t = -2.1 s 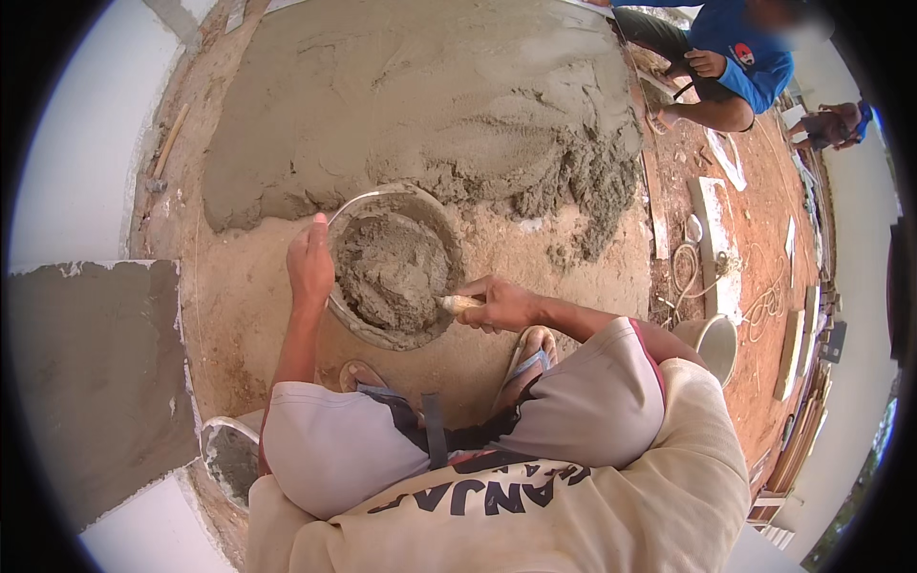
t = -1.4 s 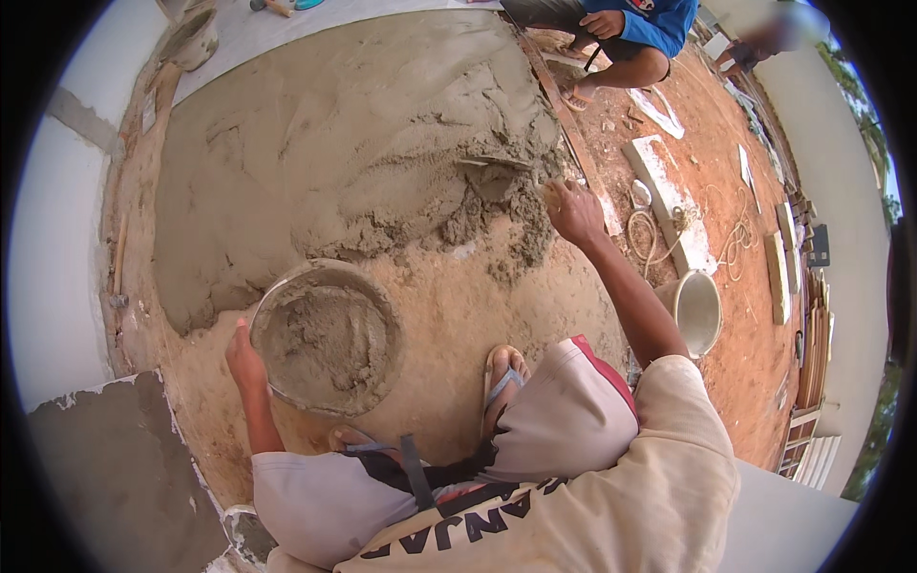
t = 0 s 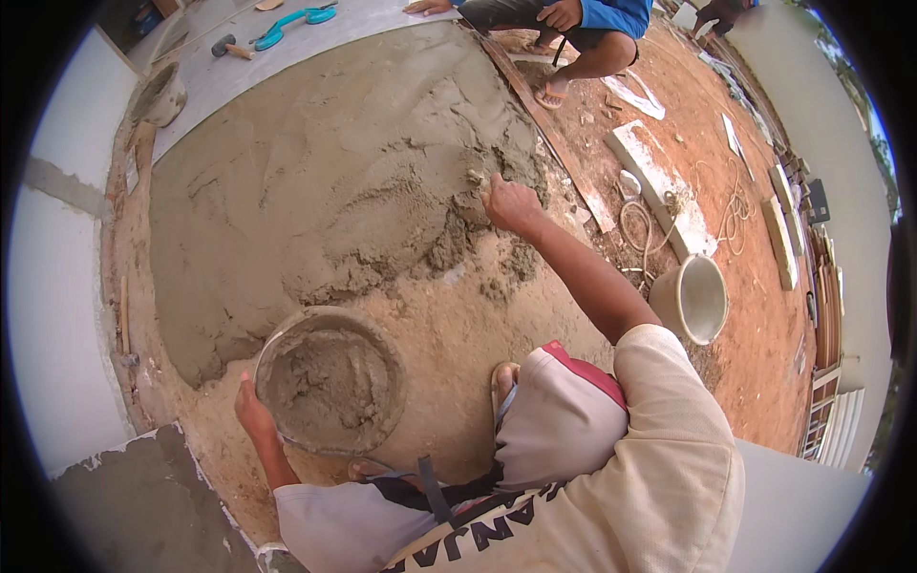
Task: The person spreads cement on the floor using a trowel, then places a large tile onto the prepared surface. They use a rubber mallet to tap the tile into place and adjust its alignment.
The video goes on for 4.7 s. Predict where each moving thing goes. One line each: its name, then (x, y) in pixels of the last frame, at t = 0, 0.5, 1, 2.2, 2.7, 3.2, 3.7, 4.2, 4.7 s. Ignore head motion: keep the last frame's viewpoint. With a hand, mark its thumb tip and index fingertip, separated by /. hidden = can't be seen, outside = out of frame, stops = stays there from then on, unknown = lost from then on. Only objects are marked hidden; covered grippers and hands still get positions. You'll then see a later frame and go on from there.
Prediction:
trowel with wooden handle: (474, 178) (533, 166) (490, 140) (397, 175) (392, 209) (498, 116) (499, 137) (527, 147) (443, 94)
grey mortar bucket with wire handle: (330, 382) (330, 381) (329, 385) (322, 390) (324, 391) (320, 399) stops
left hand: (242, 374)/(260, 371) (243, 379)/(260, 374) (241, 381)/(259, 379) (238, 385)/(258, 385) (239, 387)/(257, 387) (236, 391)/(252, 390) (234, 391)/(253, 391) (233, 391)/(253, 391) (235, 395)/(254, 404)
right hand: (483, 194)/(501, 188) (534, 173)/(547, 180) (496, 143)/(498, 160) (415, 173)/(429, 181) (418, 207)/(429, 192) (504, 122)/(514, 124) (509, 151)/(526, 159) (525, 147)/(522, 159) (439, 89)/(438, 96)

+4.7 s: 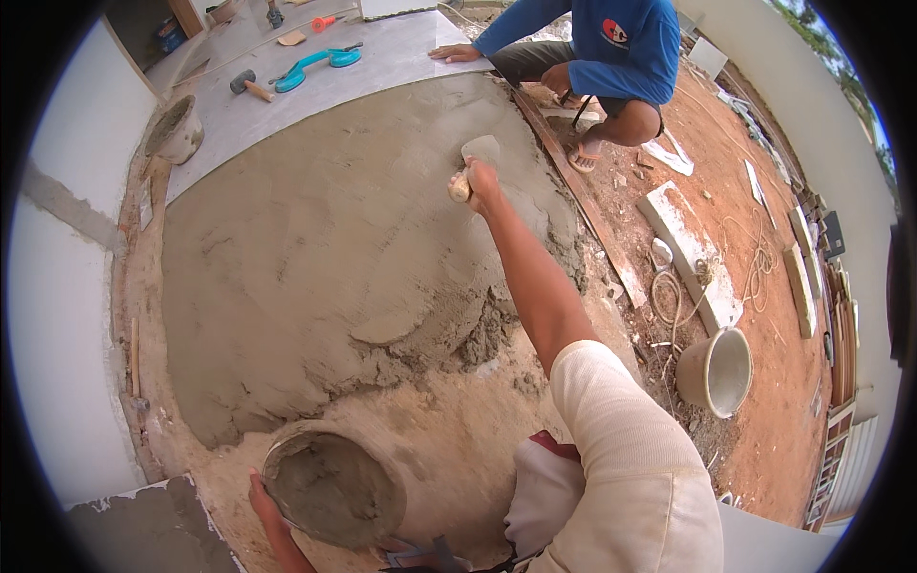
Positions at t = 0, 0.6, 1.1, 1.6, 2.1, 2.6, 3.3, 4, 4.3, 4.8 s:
trowel with wooden handle: (473, 163) (527, 203) (392, 206) (350, 211) (347, 355) (391, 337) (376, 422) (365, 446) (388, 460) (384, 481)
grey mortar bucket with wire handle: (332, 484) (335, 485) (342, 476) (343, 479) (342, 473) (344, 469) (345, 469) (353, 477) (357, 478) (349, 476)
left hand: (250, 470)/(270, 478) (251, 469)/(270, 472) (256, 465)/(271, 465) (256, 464)/(277, 475) (256, 461)/(278, 461) (255, 458)/(277, 455) (257, 457)/(276, 452) (265, 460)/(291, 469) (274, 459)/(297, 477) (264, 465)/(284, 464)
right hand: (468, 159)/(467, 165) (519, 191)/(522, 200) (400, 204)/(398, 218) (355, 205)/(360, 222) (357, 352)/(374, 361) (400, 351)/(409, 321) (420, 445)/(423, 422) (419, 460)/(404, 437) (425, 471)/(417, 447) (417, 487)/(428, 474)

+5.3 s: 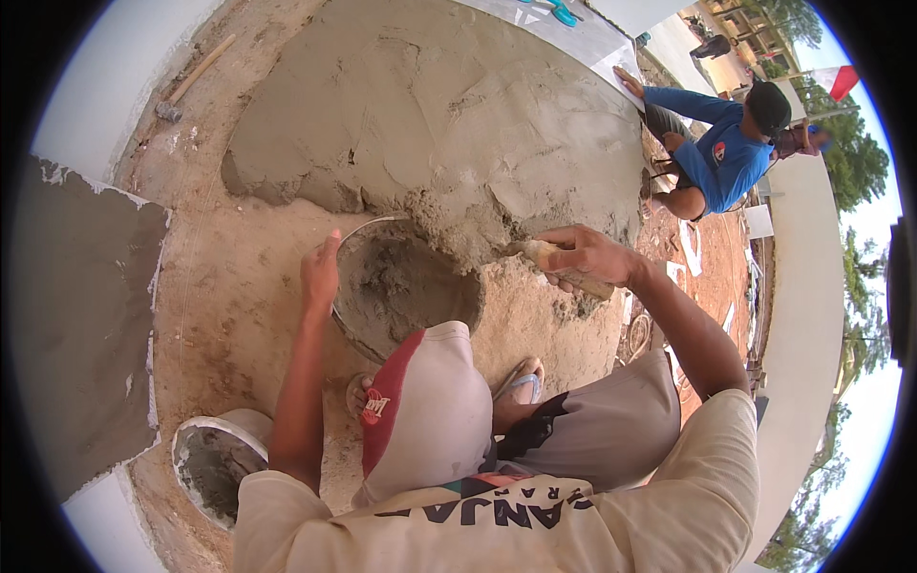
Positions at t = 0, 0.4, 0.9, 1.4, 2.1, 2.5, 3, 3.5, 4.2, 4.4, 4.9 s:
trowel with wooden handle: (504, 246) (494, 163) (427, 55) (378, 76) (373, 119) (485, 186) (469, 58) (393, 48) (396, 40) (379, 87) (434, 253)
grey mortar bucket with wire handle: (407, 289) (405, 293) (400, 304) (404, 307) (406, 307) (404, 308) (401, 309) (404, 310) (405, 311) (406, 308) (413, 295)
left hand: (335, 232)/(340, 247) (333, 234)/(340, 259) (335, 243)/(325, 278) (338, 248)/(322, 285) (338, 246)/(322, 283) (335, 246)/(322, 281) (335, 246)/(317, 281) (337, 251)/(317, 285) (337, 253)/(319, 288) (339, 249)/(322, 285) (343, 238)/(328, 267)
right hand: (545, 264)/(546, 270) (523, 187)/(518, 189) (424, 83)/(424, 89) (387, 101)/(387, 105) (398, 149)/(398, 143) (516, 223)/(516, 199) (470, 89)/(469, 95) (395, 71)/(398, 81) (403, 69)/(411, 75) (406, 101)/(407, 109) (488, 240)/(469, 220)

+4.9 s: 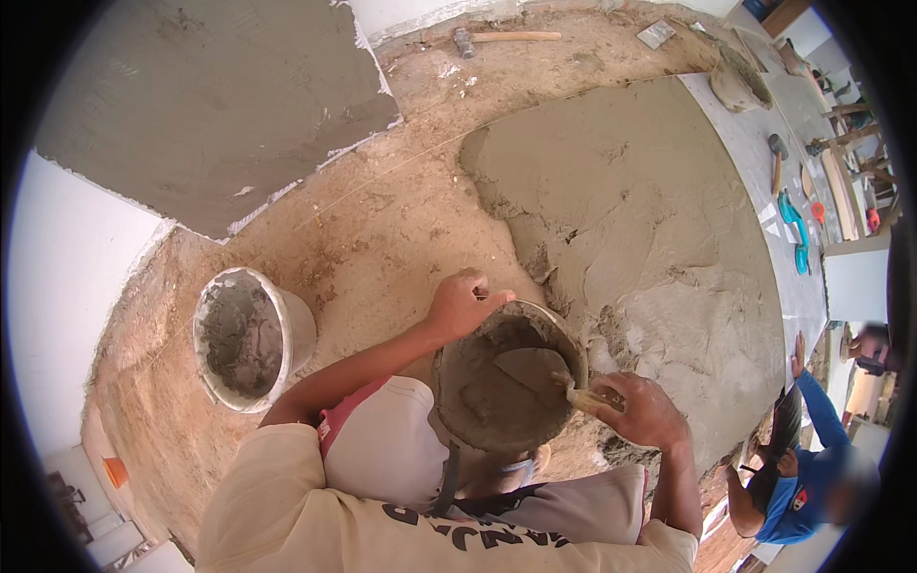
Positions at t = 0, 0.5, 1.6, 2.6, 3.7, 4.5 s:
trowel with wooden handle: (559, 381) (125, 490) (125, 490) (125, 490) (125, 490) hidden
grey mortar bucket with wire handle: (509, 377) (503, 368) (179, 468) (226, 469) (226, 469) hidden
left hand: (510, 294)/(477, 298) (544, 394)/(488, 394) (100, 455)/(121, 465) (188, 356)/(197, 369) (44, 325)/(46, 324) unknown
right hand: (600, 410)/(604, 382) (639, 400)/(644, 378) (624, 239)/(615, 228) (548, 274)/(544, 264) (772, 345)/(742, 302) unknown

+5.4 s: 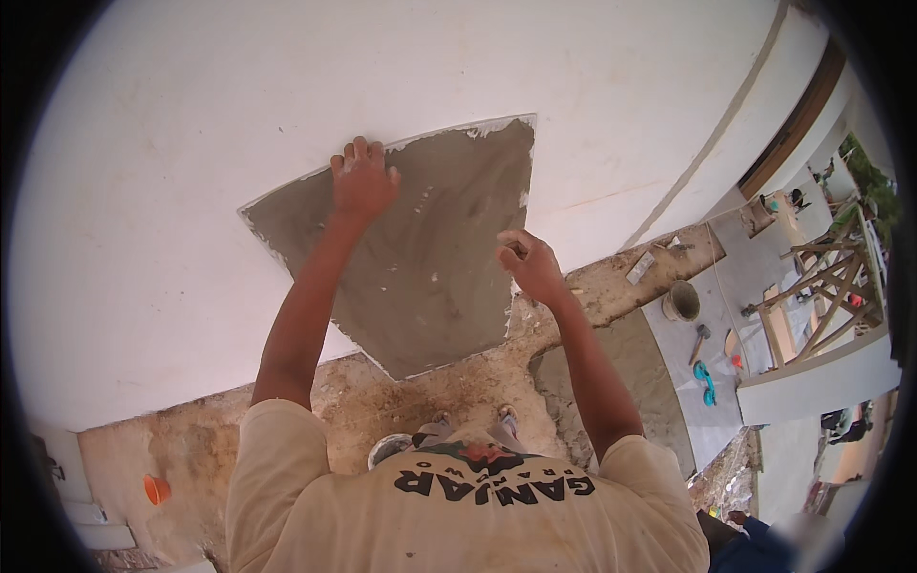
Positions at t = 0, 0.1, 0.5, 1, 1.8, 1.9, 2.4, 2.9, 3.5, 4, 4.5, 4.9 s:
large grey tile with cement-coated back: (413, 246) (413, 246) (403, 241) (396, 235) (394, 213) (393, 210) (394, 210) (396, 212) (393, 245) (411, 282) (433, 301) (438, 330)
clear plastic film: hidden hidden hidden hidden (392, 151) (396, 149) (403, 164) (349, 200) (364, 275) (369, 269) (396, 308) (392, 331)
left hand: (389, 174)/(375, 148) (389, 172)/(374, 147) (386, 173)/(374, 149) (391, 183)/(381, 156) (393, 151)/(382, 161) (392, 150)/(382, 159) (379, 148)/(369, 151) (336, 164)/(329, 166) (326, 247)/(322, 249) (347, 233)/(349, 242) (328, 304)/(329, 300) (286, 327)/(284, 326)
right hand: (503, 253)/(503, 242) (497, 235)/(499, 223) (465, 209)/(469, 196) (439, 146)/(454, 129) (447, 146)/(457, 137) (446, 146)/(456, 136) (443, 151)/(454, 139) (447, 152)/(459, 142) (459, 144)/(477, 147) (459, 158)/(486, 158) (483, 177)/(509, 174) (495, 218)/(523, 214)

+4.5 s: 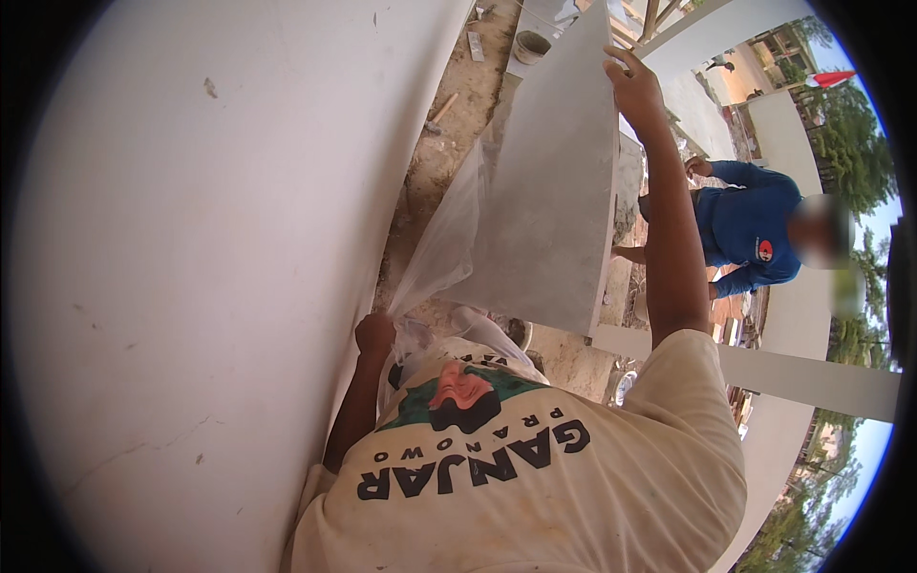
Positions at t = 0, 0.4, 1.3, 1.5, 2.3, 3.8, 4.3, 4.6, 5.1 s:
large grey tile with cement-coated back: (542, 193) (571, 209) (615, 238) (621, 243) (630, 249) (533, 279) (543, 281) (557, 282) (567, 273)
clear plastic film: (447, 244) (431, 269) (424, 314) (421, 309) hidden hidden hidden hidden hidden
left hand: (391, 322)/(383, 319) (370, 392)/(366, 394) (366, 458)/(358, 460) (371, 462)/(361, 464) (400, 372)/(380, 372) (442, 229)/(434, 236) (437, 225)/(429, 234) stops
right hand: (606, 63)/(606, 48) (648, 98)/(648, 84) (709, 184)/(712, 175) (715, 191)/(718, 181) (730, 222)/(725, 221) (472, 324)/(473, 328) (473, 324)/(476, 328) (474, 321)/(475, 326) (487, 319)/(485, 325)

